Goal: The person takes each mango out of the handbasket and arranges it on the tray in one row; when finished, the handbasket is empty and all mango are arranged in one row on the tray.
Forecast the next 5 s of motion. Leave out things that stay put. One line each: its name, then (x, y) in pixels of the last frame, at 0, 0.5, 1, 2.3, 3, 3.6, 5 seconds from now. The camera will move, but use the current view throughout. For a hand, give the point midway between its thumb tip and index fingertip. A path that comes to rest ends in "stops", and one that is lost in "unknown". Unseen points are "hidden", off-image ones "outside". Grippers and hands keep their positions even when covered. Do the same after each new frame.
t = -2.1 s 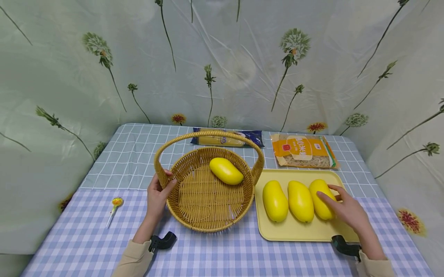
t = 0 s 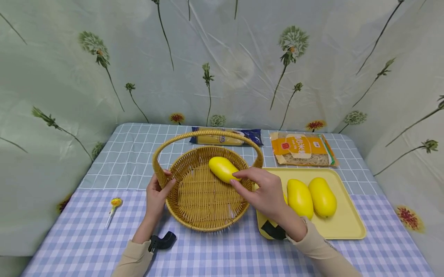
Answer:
yellow mango: (225, 169) (225, 169) (225, 170) (222, 173) (221, 177) (219, 181) (215, 181)
right hand: (230, 181) (210, 169) (210, 165) (210, 171) (209, 174) stops

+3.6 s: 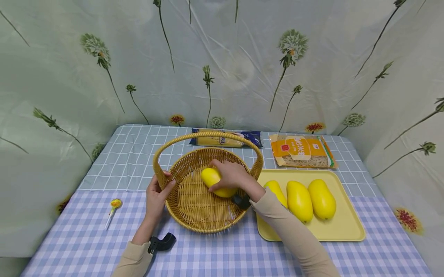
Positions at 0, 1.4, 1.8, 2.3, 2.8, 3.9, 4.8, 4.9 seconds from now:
yellow mango: (219, 182) (215, 182) (220, 184) (231, 190) (249, 190) (308, 181) (350, 183) (350, 184)
right hand: (207, 179) (208, 177) (213, 180) (227, 187) (249, 189) (312, 178) (357, 179) (357, 180)

